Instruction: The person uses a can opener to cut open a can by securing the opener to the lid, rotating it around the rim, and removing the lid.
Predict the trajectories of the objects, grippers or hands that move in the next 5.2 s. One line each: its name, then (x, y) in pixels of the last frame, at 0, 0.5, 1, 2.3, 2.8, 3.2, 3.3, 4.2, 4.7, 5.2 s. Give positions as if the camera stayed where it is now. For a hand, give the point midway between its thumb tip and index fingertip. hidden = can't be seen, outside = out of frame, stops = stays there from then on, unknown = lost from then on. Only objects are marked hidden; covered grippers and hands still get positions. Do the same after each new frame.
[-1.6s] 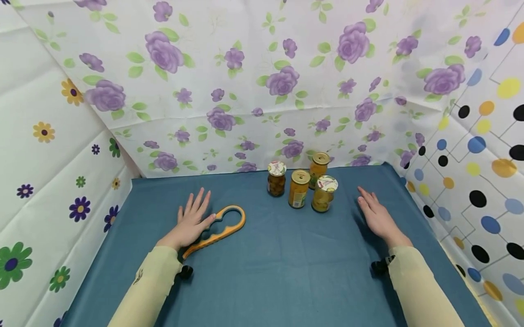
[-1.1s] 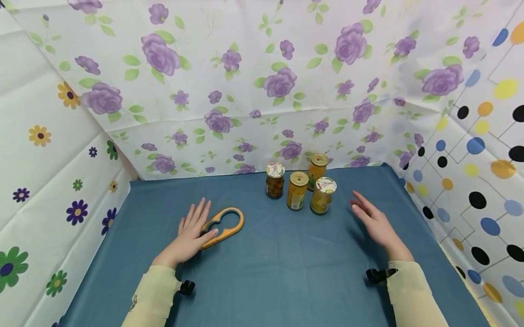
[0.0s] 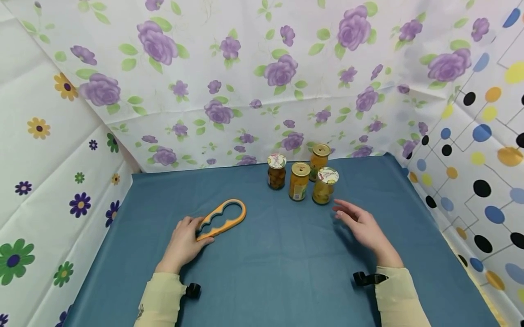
orange jar opener: (216, 223) (217, 222) (221, 214) (246, 183) (249, 183) (256, 185) (261, 187) (284, 209) (291, 205) (292, 202)
glass jar of yellow-green food: (324, 188) (324, 188) (324, 188) (324, 188) (325, 188) (333, 186) (329, 189) (284, 219) (289, 215) (289, 212)
white patterned jar lid: (328, 175) (328, 175) (328, 175) (328, 176) (329, 177) (336, 175) (332, 177) (284, 210) (290, 206) (290, 202)
left hand: (208, 226) (205, 224) (202, 218) (231, 184) (234, 185) (239, 185) (242, 185) (257, 197) (264, 204) (266, 203)
right hand: (331, 204) (327, 206) (339, 192) (317, 179) (317, 180) (323, 178) (317, 182) (272, 215) (276, 209) (277, 204)

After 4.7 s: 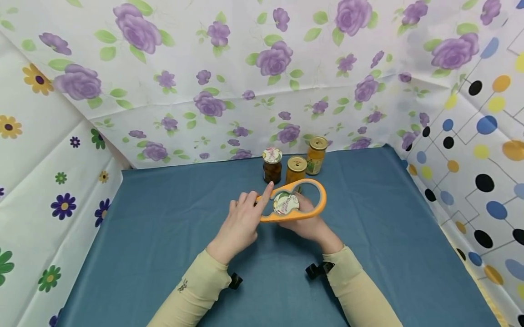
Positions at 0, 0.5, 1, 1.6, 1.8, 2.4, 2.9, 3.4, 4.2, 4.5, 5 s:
orange jar opener: (287, 203) (288, 200) (291, 196) (289, 199) (290, 199) (293, 197) (292, 198) (290, 197) (283, 193) stops
glass jar of yellow-green food: (285, 213) (285, 209) (288, 206) (287, 210) (288, 210) (291, 208) (289, 208) (287, 206) (280, 202) stops
white patterned jar lid: (286, 203) (286, 200) (290, 196) (288, 200) (289, 200) (291, 197) (291, 198) (288, 196) (281, 192) stops
left hand: (259, 202) (261, 201) (258, 208) (257, 216) (259, 215) (261, 199) (262, 197) (259, 198) (254, 196) stops
right hand: (272, 207) (273, 202) (274, 200) (275, 201) (275, 201) (276, 199) (275, 200) (273, 199) (268, 194) stops

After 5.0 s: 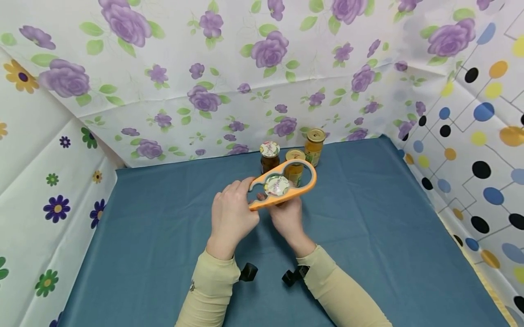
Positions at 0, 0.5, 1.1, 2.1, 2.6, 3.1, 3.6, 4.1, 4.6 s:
orange jar opener: (278, 186) (279, 186) (260, 176) (239, 170) (240, 171) (241, 172) (247, 175) (259, 180) (264, 185)
glass jar of yellow-green food: (276, 195) (278, 195) (273, 194) hidden hidden (213, 179) stops
white patterned jar lid: (277, 185) (278, 185) (260, 175) (238, 170) (239, 170) (240, 172) (246, 174) (258, 179) (263, 185)
left hand: (249, 191) (251, 191) (234, 186) (215, 181) (216, 181) (216, 183) (221, 186) (231, 188) (235, 190)

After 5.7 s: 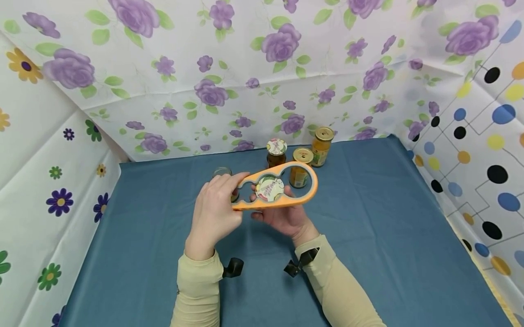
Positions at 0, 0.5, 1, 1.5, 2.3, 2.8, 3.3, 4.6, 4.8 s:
orange jar opener: (271, 189) (271, 190) (271, 190) (269, 188) (276, 189) (277, 184) (274, 189) (243, 173) (242, 174)
white patterned jar lid: (269, 189) (270, 190) (270, 190) (268, 188) (275, 189) (277, 184) (271, 190) (237, 213) (233, 215)
left hand: (238, 189) (238, 189) (238, 184) (237, 181) (240, 179) (245, 191) (244, 190) (205, 187) (204, 187)
right hand: (266, 185) (266, 187) (265, 186) (265, 185) (271, 185) (272, 183) (268, 185) (233, 213) (228, 215)

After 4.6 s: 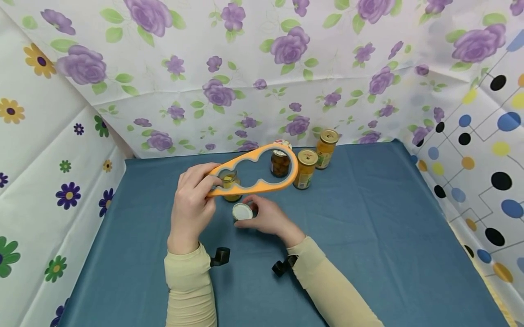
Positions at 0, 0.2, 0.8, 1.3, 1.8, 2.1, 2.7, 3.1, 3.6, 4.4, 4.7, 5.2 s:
orange jar opener: (249, 173) (248, 173) (250, 174) (250, 176) (250, 175) (251, 175) (246, 166) (251, 163) (274, 172) (279, 176) stops
orange jar with gold lid: (305, 170) (305, 170) (305, 170) (305, 170) (305, 170) (305, 170) (305, 170) (305, 170) (305, 170) (305, 171) (304, 171) (287, 178)
left hand: (212, 185) (211, 185) (214, 184) (216, 184) (217, 184) (217, 184) (214, 179) (220, 177) (244, 167) (259, 178) (251, 175) (250, 171)
right hand: (237, 212) (232, 214) (232, 214) (232, 214) (233, 214) (233, 213) (235, 209) (269, 185) (303, 166) (293, 168) (293, 170) (272, 183)

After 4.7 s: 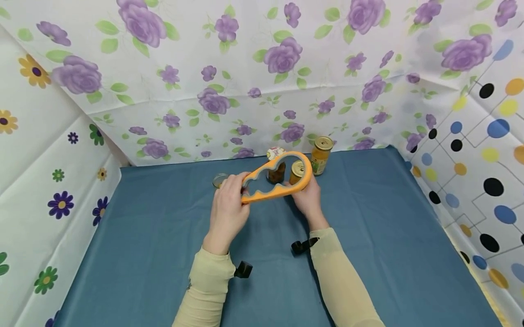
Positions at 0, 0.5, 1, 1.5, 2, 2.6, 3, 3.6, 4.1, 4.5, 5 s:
orange jar opener: (271, 180) (273, 181) (272, 186) (273, 188) (273, 192) (270, 192) (272, 187) (271, 185) stops
orange jar with gold lid: (298, 177) (281, 185) (271, 193) (272, 196) (273, 199) (269, 199) (270, 195) stops
right hand: (288, 176) (267, 190) (258, 197) (261, 199) (262, 197) (259, 198) (259, 194) (257, 193) (257, 191) stops

